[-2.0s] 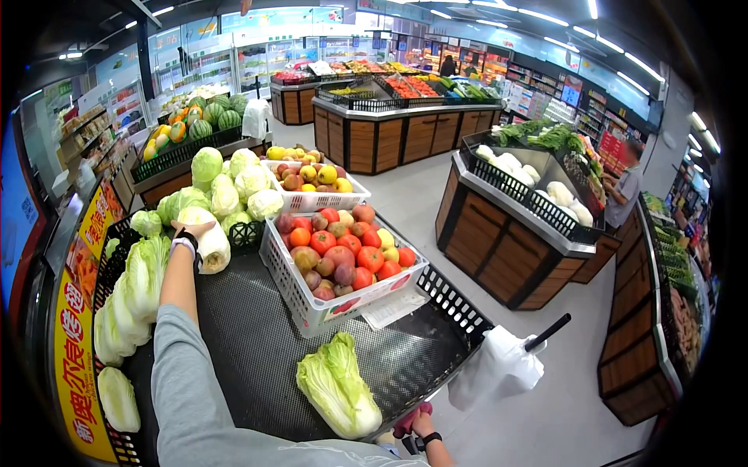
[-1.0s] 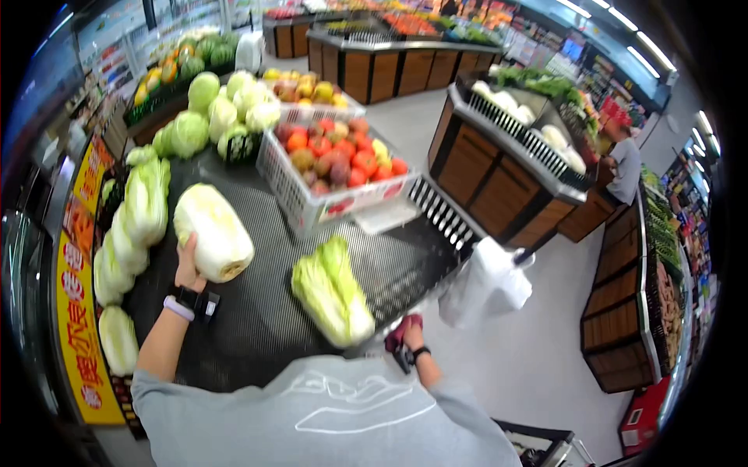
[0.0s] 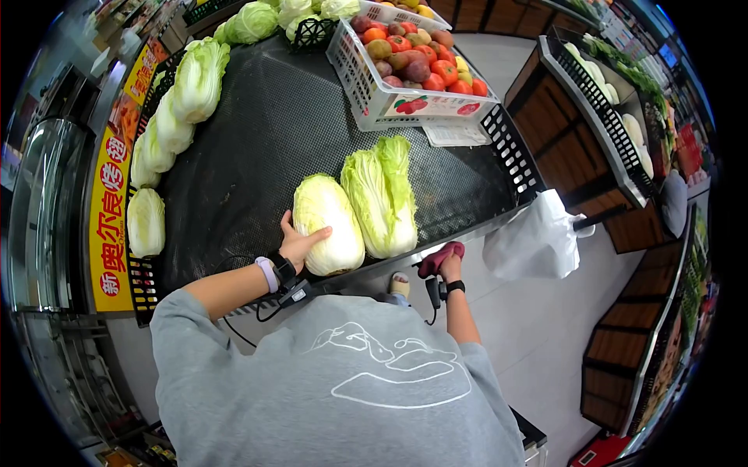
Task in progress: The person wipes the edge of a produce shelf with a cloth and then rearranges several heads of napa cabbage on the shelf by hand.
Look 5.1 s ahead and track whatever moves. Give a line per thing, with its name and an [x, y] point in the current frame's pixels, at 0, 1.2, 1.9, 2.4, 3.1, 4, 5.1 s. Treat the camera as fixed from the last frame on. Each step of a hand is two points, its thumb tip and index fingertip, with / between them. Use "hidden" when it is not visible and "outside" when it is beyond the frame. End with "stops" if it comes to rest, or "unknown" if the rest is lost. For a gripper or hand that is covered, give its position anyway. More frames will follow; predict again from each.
long leafy green napa cabbage: [200, 79] [200, 79] [207, 81] [212, 82] [211, 160] [201, 179] [256, 227]
left hand: [330, 227]/[292, 210] [206, 86]/[166, 70] [205, 77]/[168, 73] [208, 86]/[176, 75] [177, 154]/[200, 147] [197, 195]/[171, 187] [266, 252]/[219, 232]

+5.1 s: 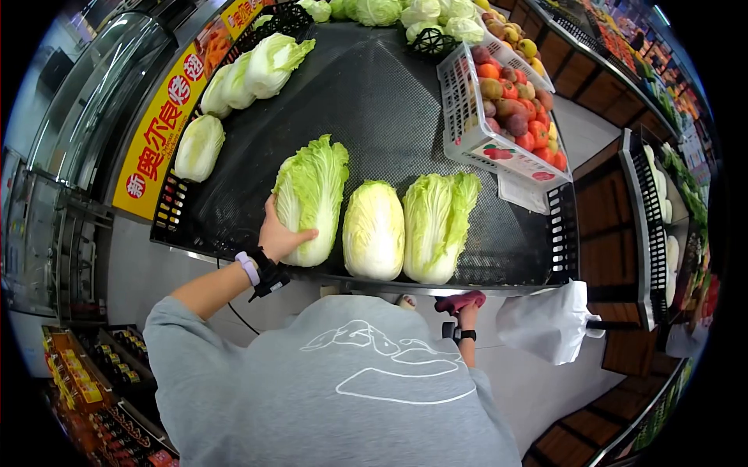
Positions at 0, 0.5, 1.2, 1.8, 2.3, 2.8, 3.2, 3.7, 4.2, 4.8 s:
dark red cloth: [459, 302] [459, 301] [463, 298] [467, 299] [437, 304] [436, 307] [433, 305] [371, 309] [199, 298] [138, 244]
left hand: [313, 230]/[275, 191] [322, 235]/[280, 199] [305, 227]/[265, 195] [205, 137]/[176, 126] [204, 153]/[175, 142] [201, 148]/[176, 144] [202, 146]/[178, 145] [185, 238]/[197, 235] [212, 318]/[186, 274] [139, 252]/[136, 247]
right hand: [473, 292]/[461, 294] [473, 292]/[462, 294] [472, 289]/[466, 291] [476, 286]/[469, 288] [451, 288]/[447, 291] [447, 287]/[442, 291] [443, 285]/[437, 290] [362, 316]/[372, 319] [199, 302]/[207, 299] [190, 169]/[207, 180]

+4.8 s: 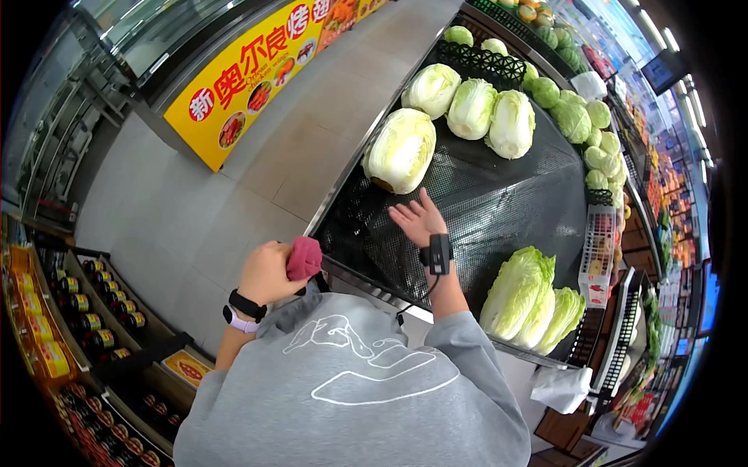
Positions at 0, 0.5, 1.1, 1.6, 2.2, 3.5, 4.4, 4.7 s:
plump pale napa cabbage: [401, 149] [402, 149] [402, 149] [400, 151] [401, 158] [445, 191] [490, 276] [493, 274]
dark red cloth: [304, 258] [320, 243] [307, 209] [334, 228] [334, 227] [325, 227] stops
left hand: [307, 275]/[295, 260] [320, 255]/[321, 231] [310, 222]/[299, 206] [329, 230]/[325, 221] [331, 226]/[324, 222] [325, 232]/[321, 221] [327, 227]/[320, 219] [330, 227]/[323, 221]
right hand: [423, 188]/[408, 199] [420, 174]/[398, 193] [410, 144]/[411, 154] [396, 154]/[412, 157] [404, 159]/[424, 168] [477, 202]/[461, 193] [491, 285]/[525, 272] [492, 282]/[503, 251]

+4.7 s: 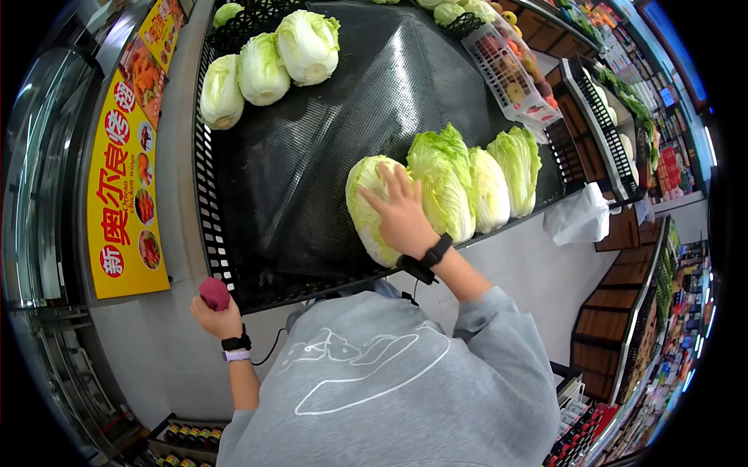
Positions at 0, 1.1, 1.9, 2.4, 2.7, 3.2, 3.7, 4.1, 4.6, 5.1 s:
napa cabbage with a loose leaf: [307, 47] [307, 47] [311, 47] [312, 47] [332, 41] [332, 116] [302, 182] [319, 219] stops
right hand: [387, 214]/[365, 182] [406, 176]/[394, 119] [295, 41]/[345, 25] [301, 34]/[316, 36] [335, 12]/[325, 28] [335, 115]/[341, 105] [297, 222]/[331, 156] [310, 256]/[352, 200] [312, 260]/[354, 211] [321, 271]/[354, 216]

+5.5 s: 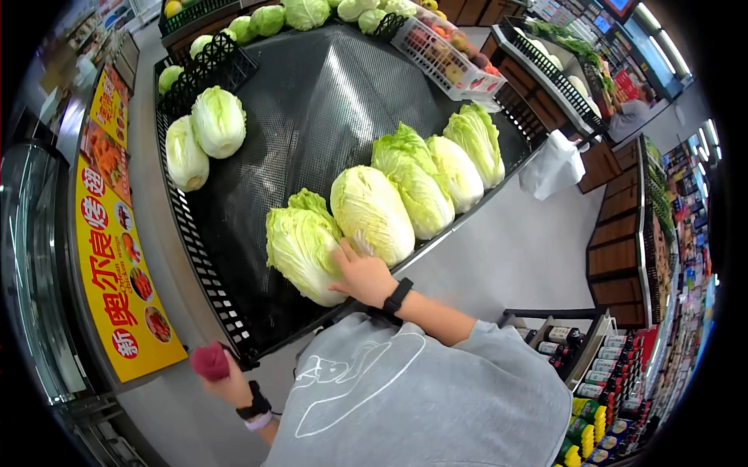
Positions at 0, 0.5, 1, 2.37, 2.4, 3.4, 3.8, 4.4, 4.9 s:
green and white napa cabbage: [219, 121] [219, 121] [219, 121] [219, 118] [219, 119] [228, 114] [221, 118] [341, 60] [418, 73]
dark red cloth: [210, 361] [355, 299] [415, 267] [507, 258] [508, 260] [488, 235] [509, 238] [510, 246] [519, 253]
left hand: [222, 349]/[201, 347] [360, 326]/[348, 273] outside [231, 125]/[187, 117] [231, 121]/[187, 115] [238, 117]/[197, 104] [235, 117]/[189, 113] [346, 38]/[342, 45] [441, 63]/[385, 71]
right hand: [336, 288]/[339, 249] [360, 278]/[349, 256] [419, 251]/[419, 233] [520, 254]/[528, 243] [522, 257]/[529, 246] [501, 236]/[505, 224] [522, 243]/[530, 231] [524, 248]/[530, 237] [531, 254]/[535, 245]

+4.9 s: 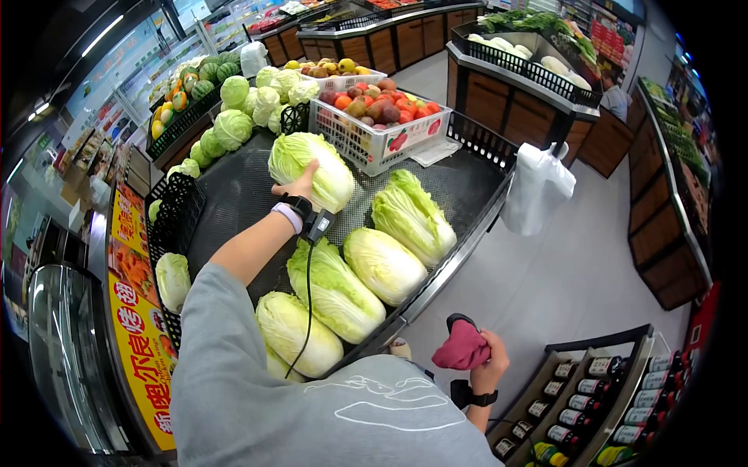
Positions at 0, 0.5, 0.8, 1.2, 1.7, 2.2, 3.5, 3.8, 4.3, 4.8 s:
green and white napa cabbage: [312, 172] [338, 186] stops
dark red cloth: [462, 347] [456, 339] [455, 338] [444, 331] [418, 326] [412, 324] [392, 379] [379, 380] [381, 384] [389, 388]
left hand: [316, 157]/[278, 185] [351, 179]/[303, 194] [353, 180]/[306, 195] [359, 178]/[311, 188] [322, 174]/[303, 187] [128, 250]/[129, 255] [173, 275]/[156, 284] [176, 276]/[156, 281] [180, 274]/[152, 275] [168, 264]/[160, 273]
right hand: [483, 343]/[484, 332] [472, 335]/[475, 324] [473, 332]/[475, 321] [463, 326]/[464, 314] [436, 312]/[432, 302] [425, 312]/[416, 302] [408, 380]/[402, 366] [395, 382]/[386, 368] [400, 387]/[391, 371] [407, 392]/[401, 376]

